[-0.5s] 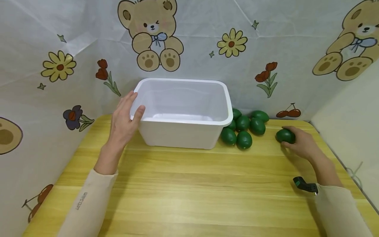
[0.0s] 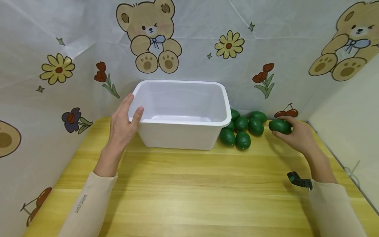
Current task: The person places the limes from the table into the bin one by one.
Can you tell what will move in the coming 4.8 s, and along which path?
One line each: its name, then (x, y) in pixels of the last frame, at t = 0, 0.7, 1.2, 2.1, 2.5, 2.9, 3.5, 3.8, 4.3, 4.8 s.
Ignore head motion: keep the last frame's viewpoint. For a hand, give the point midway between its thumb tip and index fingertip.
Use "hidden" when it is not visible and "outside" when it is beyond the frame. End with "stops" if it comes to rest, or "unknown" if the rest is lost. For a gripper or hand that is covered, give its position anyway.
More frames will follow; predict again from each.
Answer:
green lime: (280, 126) (257, 105) (234, 100) (163, 116) stops
right hand: (279, 126) (260, 103) (237, 99) (224, 106) (231, 105) (245, 109) (259, 116) (258, 119) (257, 125) (259, 120)

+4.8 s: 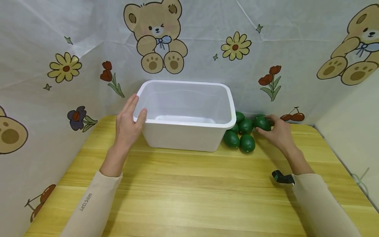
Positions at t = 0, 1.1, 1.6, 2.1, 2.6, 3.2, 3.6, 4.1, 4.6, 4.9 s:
green lime: (262, 124) (242, 96) (225, 103) hidden hidden hidden hidden hidden hidden hidden
green lime: (247, 144) (247, 144) (247, 144) (247, 144) (247, 144) (247, 144) (247, 142) (246, 140) (248, 134) (247, 129)
right hand: (264, 123) (244, 94) (227, 102) (238, 106) (245, 122) (247, 133) (246, 138) (246, 140) (249, 132) (250, 125)

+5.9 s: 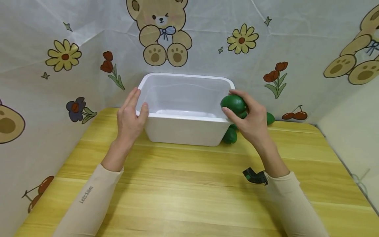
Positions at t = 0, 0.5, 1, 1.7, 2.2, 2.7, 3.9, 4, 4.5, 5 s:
green lime: (233, 105) (171, 111) stops
green lime: (269, 118) (269, 118) (269, 118) (269, 118) (264, 119) (268, 112) (254, 97) (251, 98) (235, 103) (201, 109)
right hand: (230, 101) (242, 97) (270, 101) (270, 117) (267, 119) (272, 111) (254, 96) (250, 98) (240, 102) (244, 101)

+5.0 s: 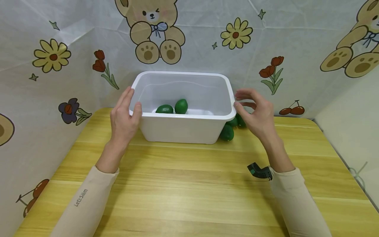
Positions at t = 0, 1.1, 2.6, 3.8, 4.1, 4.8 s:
green lime: (242, 120) (245, 120) (255, 102) (228, 100) (222, 104) hidden
right hand: (239, 97) (250, 113) (257, 100) (227, 100) (225, 103) (234, 98)

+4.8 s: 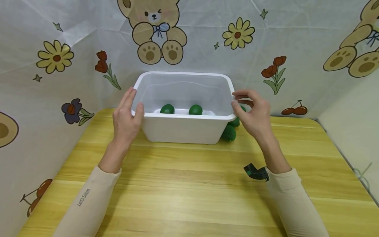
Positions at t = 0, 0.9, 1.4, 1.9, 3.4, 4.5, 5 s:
green lime: (241, 110) (241, 110) (241, 110) (242, 111) (238, 83) (208, 110) hidden
right hand: (236, 98) (242, 102) (241, 107) (242, 110) (239, 80) (209, 111) (220, 88)

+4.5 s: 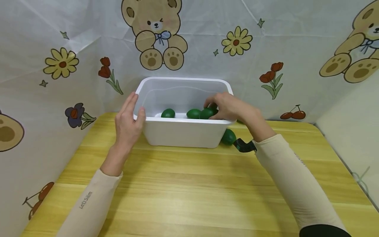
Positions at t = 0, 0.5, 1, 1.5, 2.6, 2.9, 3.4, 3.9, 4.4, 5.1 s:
green lime: (237, 122) (237, 122) (237, 122) (237, 122) (244, 111) (246, 100) (238, 92) (219, 104) (216, 108) hidden
right hand: (209, 115) (220, 92) (239, 92) (246, 108) (244, 112) (245, 100) (237, 90) (217, 105) (214, 109) (222, 99)

